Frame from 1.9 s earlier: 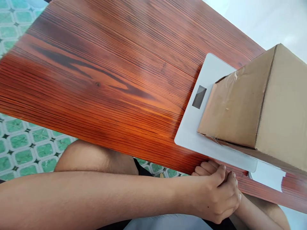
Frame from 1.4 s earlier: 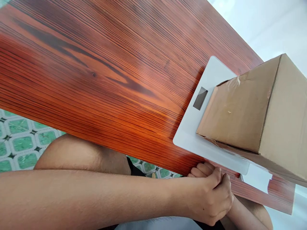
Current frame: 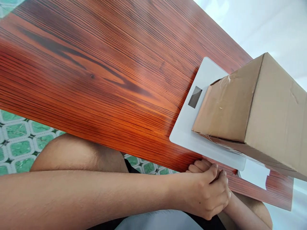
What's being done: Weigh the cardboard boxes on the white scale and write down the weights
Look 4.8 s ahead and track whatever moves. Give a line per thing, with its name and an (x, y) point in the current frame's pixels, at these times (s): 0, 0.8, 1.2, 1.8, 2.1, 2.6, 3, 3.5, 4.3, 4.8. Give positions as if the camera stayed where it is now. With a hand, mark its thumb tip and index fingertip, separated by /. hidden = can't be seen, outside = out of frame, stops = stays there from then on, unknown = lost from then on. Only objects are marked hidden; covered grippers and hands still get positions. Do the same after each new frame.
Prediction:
brown cardboard box: (254, 112) (254, 112) (254, 112) (254, 112) (254, 112) (254, 112) (254, 112) (254, 112) (254, 112) (249, 121)
left hand: (221, 206)/(227, 192) (219, 206)/(229, 196) (216, 200)/(229, 196) (209, 192)/(227, 195) (206, 192)/(225, 193) (201, 190)/(225, 189) (206, 193)/(228, 191) (209, 198)/(232, 194) unknown
right hand: (217, 169)/(226, 165) (217, 173)/(221, 167) (212, 171)/(223, 165) (209, 171)/(211, 166) (213, 177)/(220, 173) (195, 164)/(210, 156) (191, 159)/(204, 145) (192, 166)/(205, 150) outside outside

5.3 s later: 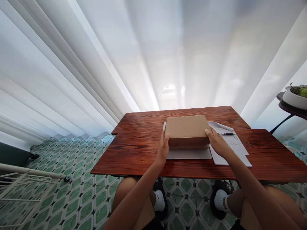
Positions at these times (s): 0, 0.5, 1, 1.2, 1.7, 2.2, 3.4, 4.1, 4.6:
brown cardboard box: (188, 131) (188, 131) (186, 129) (183, 128) (172, 127) (152, 127) (138, 133) stops
left hand: (166, 133)/(166, 128) (166, 133)/(169, 127) (163, 133)/(165, 126) (160, 134)/(161, 126) (148, 136)/(150, 127) (127, 135)/(129, 127) (117, 135)/(118, 130) (117, 138)/(119, 133) (118, 138)/(114, 132)
right hand: (207, 129)/(205, 126) (208, 130)/(204, 130) (207, 129)/(202, 132) (205, 129)/(200, 133) (192, 128)/(189, 130) (169, 126)/(169, 125) (146, 131)/(151, 128) (145, 133)/(151, 129) (152, 132)/(158, 124)

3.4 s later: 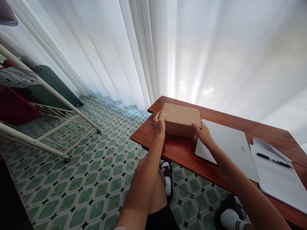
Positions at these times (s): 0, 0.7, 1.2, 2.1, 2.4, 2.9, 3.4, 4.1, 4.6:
black pen: (274, 160) (274, 160) (274, 160) (274, 160) (274, 160) (274, 160) (273, 156) (304, 175) (294, 171)
left hand: (164, 114)/(164, 110) (163, 117)/(163, 113) (162, 117)/(159, 110) (229, 170)/(235, 170) (239, 184)/(245, 185) (302, 223)/outside (293, 214)/(298, 213) (292, 212)/(289, 211) (292, 212)/(289, 211)
right hand: (193, 122)/(193, 120) (191, 122)/(192, 121) (198, 125)/(201, 119) (274, 155)/(267, 154) (283, 164)/(275, 158) (281, 163)/(276, 156) (281, 160)/(278, 160) (269, 161)/(273, 168) (266, 160)/(273, 170)

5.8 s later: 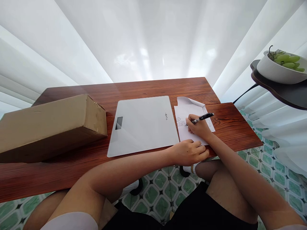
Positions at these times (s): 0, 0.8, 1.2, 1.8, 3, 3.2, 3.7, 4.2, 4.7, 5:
brown cardboard box: (54, 128) (54, 128) (54, 128) (54, 128) (54, 128) (54, 128) (54, 131) (55, 131) (50, 131) (33, 132)
black pen: (201, 118) (197, 110) (194, 110) (200, 113) stops
left hand: (202, 154)/(203, 153) (200, 155)/(205, 152) (201, 155)/(205, 151) (201, 160)/(203, 157) outside outside outside outside outside outside
right hand: (186, 119)/(191, 125) (206, 111)/(204, 107) (204, 112)/(202, 108) (189, 102)/(183, 101) (173, 110)/(169, 109) (142, 115)/(139, 111) (80, 121)/(96, 111) (78, 125)/(93, 116) (79, 124)/(89, 118) (72, 125)/(79, 117)

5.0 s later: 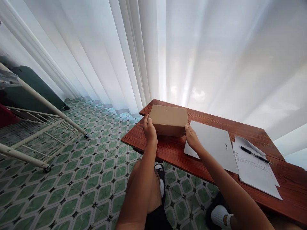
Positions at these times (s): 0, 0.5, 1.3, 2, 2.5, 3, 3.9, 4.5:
brown cardboard box: (168, 120) (178, 117) (215, 126) (223, 136) stops
left hand: (149, 119)/(149, 114) (154, 118)/(157, 112) (192, 128)/(195, 121) (203, 135)/(202, 126) (199, 136)/(201, 128) (198, 138)/(200, 130) (206, 145)/(205, 156) (217, 206)/(200, 194)
right hand: (186, 124)/(182, 121) (198, 126)/(193, 119) (239, 143)/(233, 134) (247, 148)/(242, 145) (244, 150)/(243, 144) (245, 153)/(248, 143) (222, 178)/(219, 178) (210, 175)/(213, 184)

